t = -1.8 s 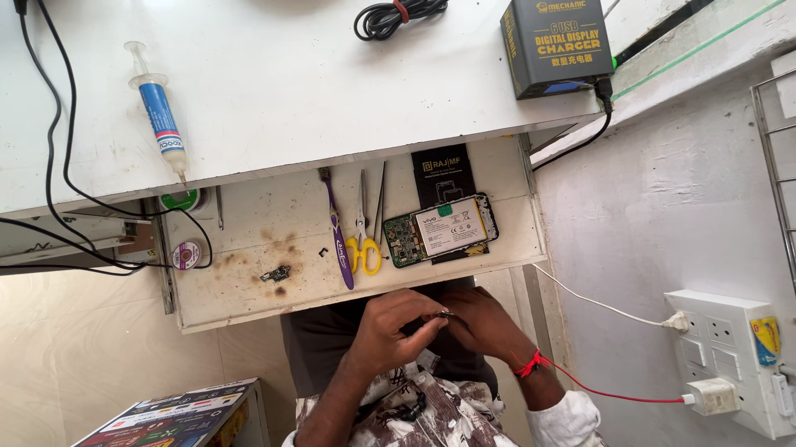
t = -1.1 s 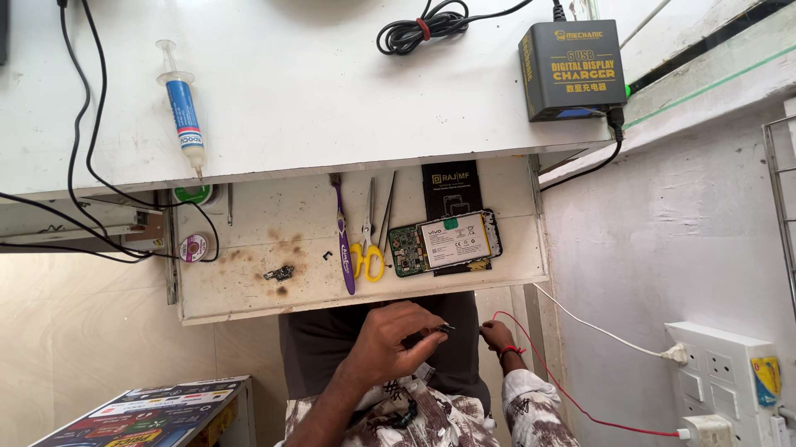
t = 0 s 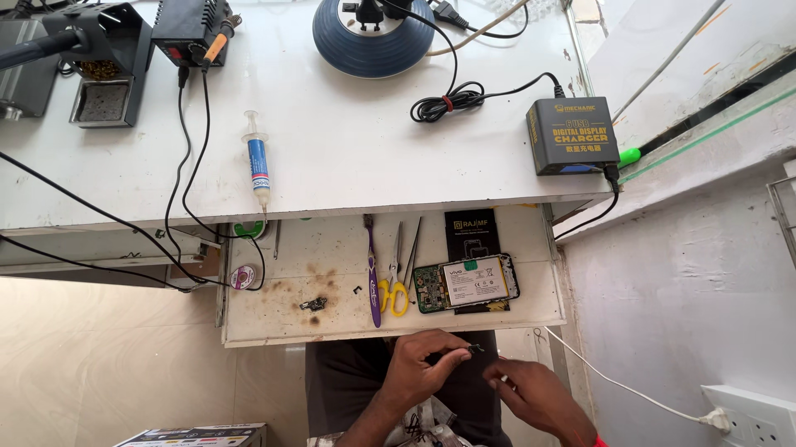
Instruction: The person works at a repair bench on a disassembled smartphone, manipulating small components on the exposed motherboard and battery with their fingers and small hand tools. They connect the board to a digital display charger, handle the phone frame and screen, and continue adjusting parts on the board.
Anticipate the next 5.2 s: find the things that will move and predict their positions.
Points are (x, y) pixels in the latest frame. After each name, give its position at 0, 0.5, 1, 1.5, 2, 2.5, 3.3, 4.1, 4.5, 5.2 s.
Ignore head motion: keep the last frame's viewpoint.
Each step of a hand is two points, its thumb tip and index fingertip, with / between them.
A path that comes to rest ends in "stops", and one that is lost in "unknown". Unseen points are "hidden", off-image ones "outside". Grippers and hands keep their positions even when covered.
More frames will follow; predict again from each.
small charging port circuit board: (474, 349) (469, 351) (491, 359) (505, 363) (498, 364) (487, 361) (490, 362) (519, 282) (512, 261) (511, 262)
red charging cable: (563, 421) (532, 387) stops
left hand: (465, 353)/(463, 345) (460, 356)/(452, 338) (480, 372)/(480, 356) (492, 375)/(494, 363) (492, 364)/(492, 350) (477, 362)/(478, 337) (477, 370)/(472, 357) (476, 312)/(488, 289) (497, 257)/(498, 245) (488, 248)/(485, 246)
right hand: (491, 379)/(485, 373) (478, 356)/(478, 333) (502, 366)/(505, 342) (507, 374)/(514, 355) (505, 378)/(509, 366) (495, 377)/(495, 361) (508, 363)/(507, 348) (525, 285)/(523, 268) (520, 267)/(516, 249) (521, 262)/(514, 251)

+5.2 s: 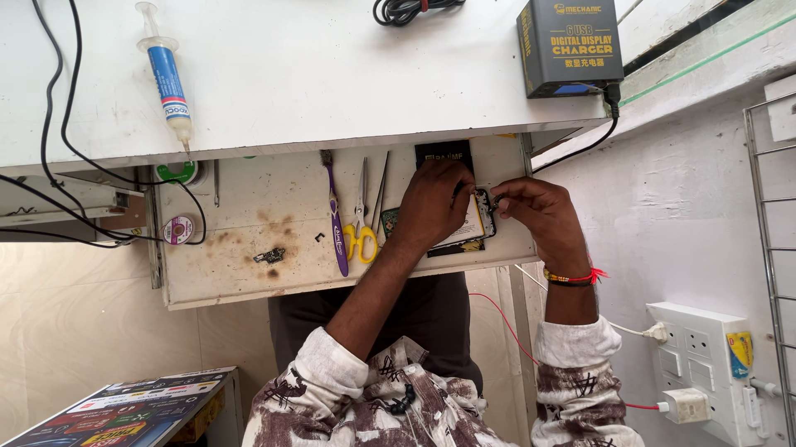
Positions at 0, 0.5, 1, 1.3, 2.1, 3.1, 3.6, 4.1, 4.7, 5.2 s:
small charging port circuit board: (491, 202) (490, 199) (485, 201) (485, 203) (479, 194) (481, 192) (481, 189) (477, 186) stops
opened smartphone with exposed battery: (440, 222) (443, 222) (440, 220) (438, 218) (436, 214) (435, 214) (435, 214) (432, 211) stops
left hand: (467, 188)/(465, 186) (465, 183)/(462, 175) (474, 204)/(482, 182) (491, 227)/(480, 185) (482, 218)/(472, 181) (490, 213)/(476, 178) (473, 195)/(474, 177) (469, 190)/(469, 175) (473, 188)/(475, 168) (458, 181)/(466, 157)
right hand: (502, 203)/(495, 191) (499, 195)/(491, 181) (495, 198)/(488, 186) (495, 196)/(493, 180) (530, 177)/(527, 165) (519, 184)/(517, 172) (519, 185)/(515, 174) (511, 182)/(508, 171) (506, 182)/(505, 171) (495, 181)/(496, 169)

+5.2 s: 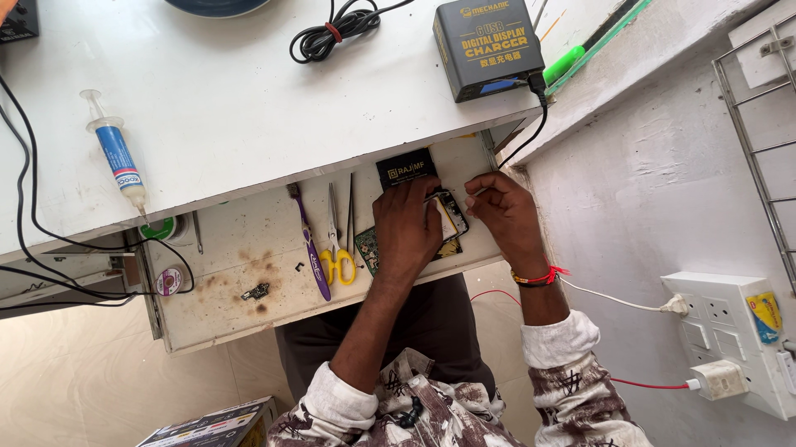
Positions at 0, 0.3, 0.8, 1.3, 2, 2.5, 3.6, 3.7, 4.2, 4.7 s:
left hand: (432, 206)/(435, 183) (425, 205)/(430, 188) (424, 221)/(441, 196) (420, 218)/(434, 198) (418, 220)/(430, 202) (420, 224)/(439, 205) (429, 236)/(419, 199) (436, 250)/(417, 202) (445, 260)/(422, 201) (446, 262)/(429, 203)
right hand: (468, 199)/(467, 188) (452, 203)/(462, 180) (451, 204)/(461, 180) (448, 202)/(460, 178) (447, 207)/(457, 185) (450, 210)/(457, 184) (446, 205)/(448, 191) (447, 208)/(445, 188) (441, 214)/(437, 202) (438, 218)/(435, 213)

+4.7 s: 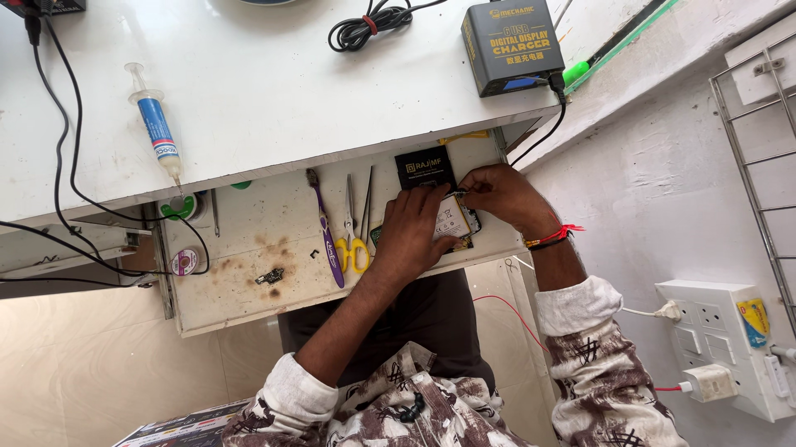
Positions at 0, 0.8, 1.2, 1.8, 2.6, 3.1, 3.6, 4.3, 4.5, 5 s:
left hand: (458, 244)/(444, 185) (458, 193)/(461, 185) (455, 196)/(462, 189) (457, 196)/(465, 186) (447, 198)/(456, 191) (447, 200)/(456, 192) (456, 197)/(457, 190) (457, 204)/(462, 196) (460, 206)/(461, 197) (457, 207)/(458, 202)
right hand: (453, 199)/(449, 194) (487, 195)/(484, 184) stops

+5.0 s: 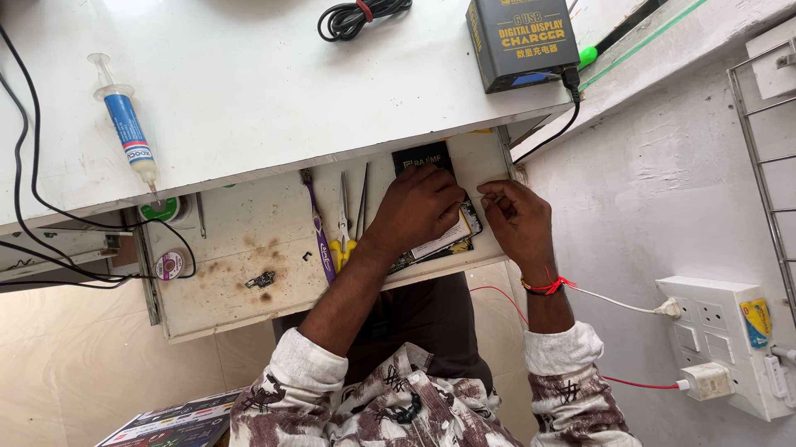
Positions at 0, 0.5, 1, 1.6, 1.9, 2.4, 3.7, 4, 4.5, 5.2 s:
right hand: (488, 200)/(483, 188) (481, 210)/(475, 199) (473, 208)/(470, 200) (471, 205)/(471, 196) (475, 203)/(475, 193) (476, 200)/(469, 193) (480, 198)/(472, 192) stops

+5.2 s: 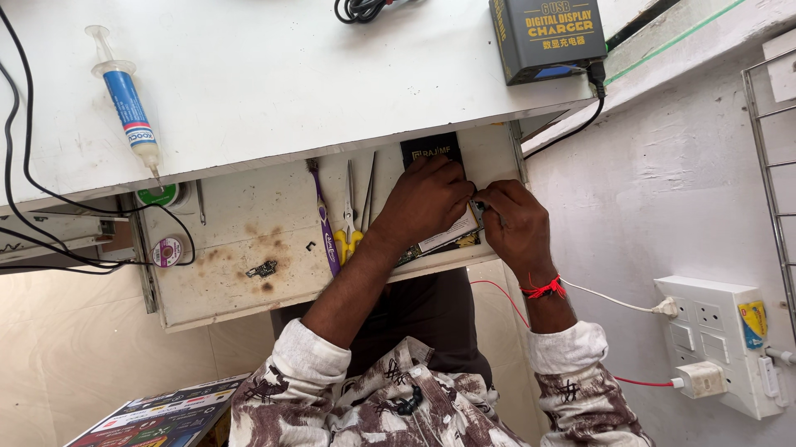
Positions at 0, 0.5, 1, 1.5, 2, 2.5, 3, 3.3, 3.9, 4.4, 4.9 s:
right hand: (495, 206)/(479, 195) (495, 205)/(478, 193) (489, 207)/(474, 192) (482, 189)/(481, 188) stops

